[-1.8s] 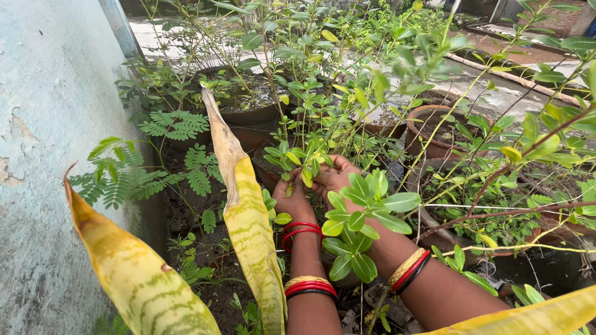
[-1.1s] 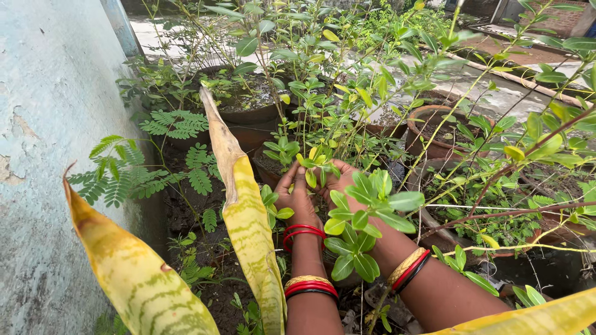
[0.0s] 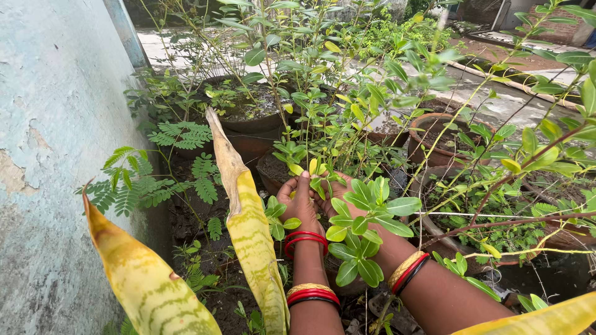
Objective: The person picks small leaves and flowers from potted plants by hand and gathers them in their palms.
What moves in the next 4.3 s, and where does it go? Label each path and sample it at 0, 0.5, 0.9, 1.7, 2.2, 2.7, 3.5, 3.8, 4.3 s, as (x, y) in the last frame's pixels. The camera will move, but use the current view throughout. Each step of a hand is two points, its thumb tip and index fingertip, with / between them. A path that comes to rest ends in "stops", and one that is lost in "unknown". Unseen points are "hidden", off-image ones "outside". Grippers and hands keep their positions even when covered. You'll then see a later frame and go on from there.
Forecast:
bunch of small yellow leaves: (314, 167) (312, 169) (314, 170) (316, 172) (332, 172) (377, 160) (411, 132) (399, 153) (554, 86)
left hand: (303, 172)/(304, 178) (304, 174)/(305, 180) (304, 174)/(302, 180) (300, 175)/(304, 178) (313, 186)/(317, 192) (350, 174)/(351, 178) (374, 142)/(375, 138) (358, 137)/(373, 134) (435, 48)/(467, 53)
right hand: (329, 173)/(323, 172) (330, 179)/(322, 179) (324, 178)/(322, 175) (316, 183)/(315, 178) (332, 182)/(333, 182) (375, 170)/(374, 169) (407, 142)/(404, 143) (413, 131)/(399, 147) (564, 14)/(527, 41)

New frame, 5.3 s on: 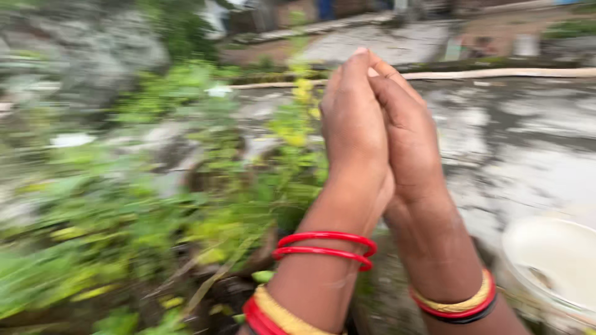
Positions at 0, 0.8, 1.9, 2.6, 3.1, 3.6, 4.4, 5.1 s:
left hand: (352, 58)/(373, 60) outside outside (264, 158)/(275, 150) (170, 196)/(190, 184) (165, 208)/(177, 181) outside (28, 237)/(28, 224)
right hand: (371, 75)/(353, 54) outside outside (265, 166)/(250, 144) (176, 209)/(161, 179) (169, 204)/(158, 160) outside/(1, 235) outside

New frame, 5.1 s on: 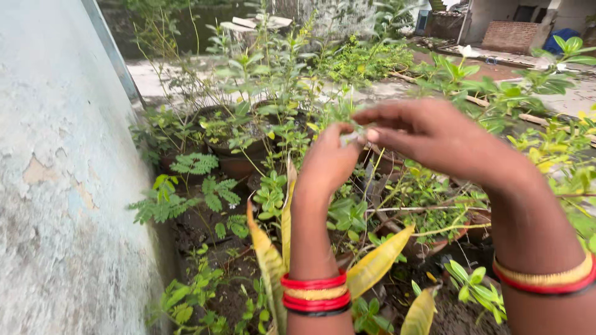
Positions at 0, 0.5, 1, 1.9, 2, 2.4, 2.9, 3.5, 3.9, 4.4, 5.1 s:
left hand: (363, 139)/(347, 130) (333, 155)/(302, 126) (333, 158)/(291, 136) (329, 159)/(287, 126) (322, 158)/(284, 129) (314, 164)/(297, 143) (321, 168)/(301, 146) (327, 172)/(303, 155) (333, 184)/(313, 165) (334, 192)/(307, 170) (320, 192)/(290, 171)
right hand: (367, 140)/(355, 119) (395, 141)/(388, 114) (372, 156)/(363, 129) (365, 173)/(360, 144) (370, 172)/(364, 145) (379, 172)/(365, 147) (375, 175)/(361, 148) (361, 179)/(350, 158) (342, 195)/(332, 185) (336, 202)/(329, 196) (330, 208)/(321, 200)

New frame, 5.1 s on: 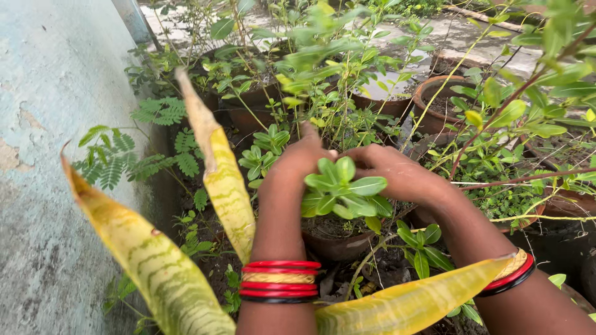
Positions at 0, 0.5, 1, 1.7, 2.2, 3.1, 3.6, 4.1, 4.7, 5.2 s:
left hand: (336, 154)/(298, 124) (297, 157)/(270, 133) (288, 154)/(268, 149) (322, 152)/(297, 133) (328, 159)/(307, 140) (344, 161)/(333, 138) (388, 159)/(394, 136) (516, 166)/(479, 174) (392, 136)/(385, 117) (366, 141)/(361, 121)
right hand: (345, 179)/(335, 166) (378, 213)/(370, 203) (399, 209)/(383, 203) (378, 155)/(388, 122) (362, 156)/(356, 118) (355, 134)/(370, 99) (403, 135)/(379, 87) (575, 123)/(507, 119) (427, 97)/(421, 53) (398, 115)/(388, 81)

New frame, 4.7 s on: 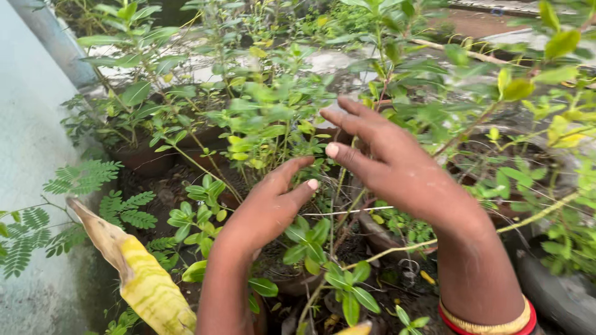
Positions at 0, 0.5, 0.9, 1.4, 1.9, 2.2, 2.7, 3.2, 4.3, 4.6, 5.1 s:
left hand: (314, 185)/(311, 162) (293, 189)/(291, 166) (282, 199)/(292, 192) (285, 210)/(286, 195) (279, 231)/(284, 216) (281, 229)/(280, 199) (280, 228)/(268, 198) (277, 230)/(269, 209) (276, 231)/(267, 208) (276, 230)/(266, 207) (276, 232)/(263, 200)
right hand: (331, 153)/(324, 110) (318, 163)/(307, 129) (309, 180)/(300, 162) (314, 214)/(306, 196) (297, 218)/(272, 193) (302, 215)/(283, 181) (299, 183)/(293, 174) (311, 172)/(307, 162) (304, 173)/(300, 164) (296, 175)/(297, 170) (298, 182)/(302, 168)

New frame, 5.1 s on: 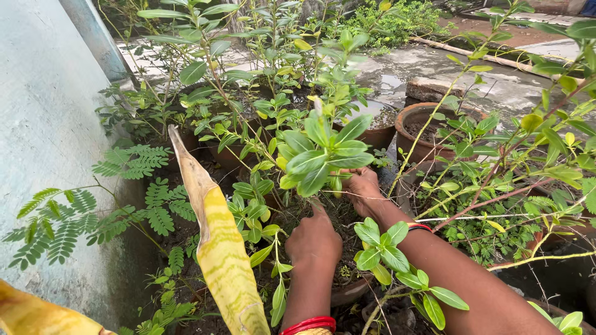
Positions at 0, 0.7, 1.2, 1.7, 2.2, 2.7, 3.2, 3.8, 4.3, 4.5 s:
small green leafy sprig: hidden (332, 184) (337, 187) (338, 185) (335, 191) (338, 198) (335, 202) stops
left hand: (325, 234)/(309, 200) (325, 234)/(310, 204) (326, 235)/(310, 201) (325, 233)/(310, 201) (320, 200)/(315, 180) (324, 212)/(328, 187) (325, 217)/(329, 193) (323, 211)/(321, 192) (328, 213)/(325, 191) (329, 211)/(323, 190)
right hand: (339, 183)/(343, 168) (341, 179)/(337, 171) (342, 182)/(344, 175) (343, 182)/(340, 176) (335, 183)/(334, 177) (332, 187)/(333, 179) (332, 190)/(329, 184) (333, 195)/(332, 192) (330, 196)/(328, 193) (332, 199)/(327, 192)

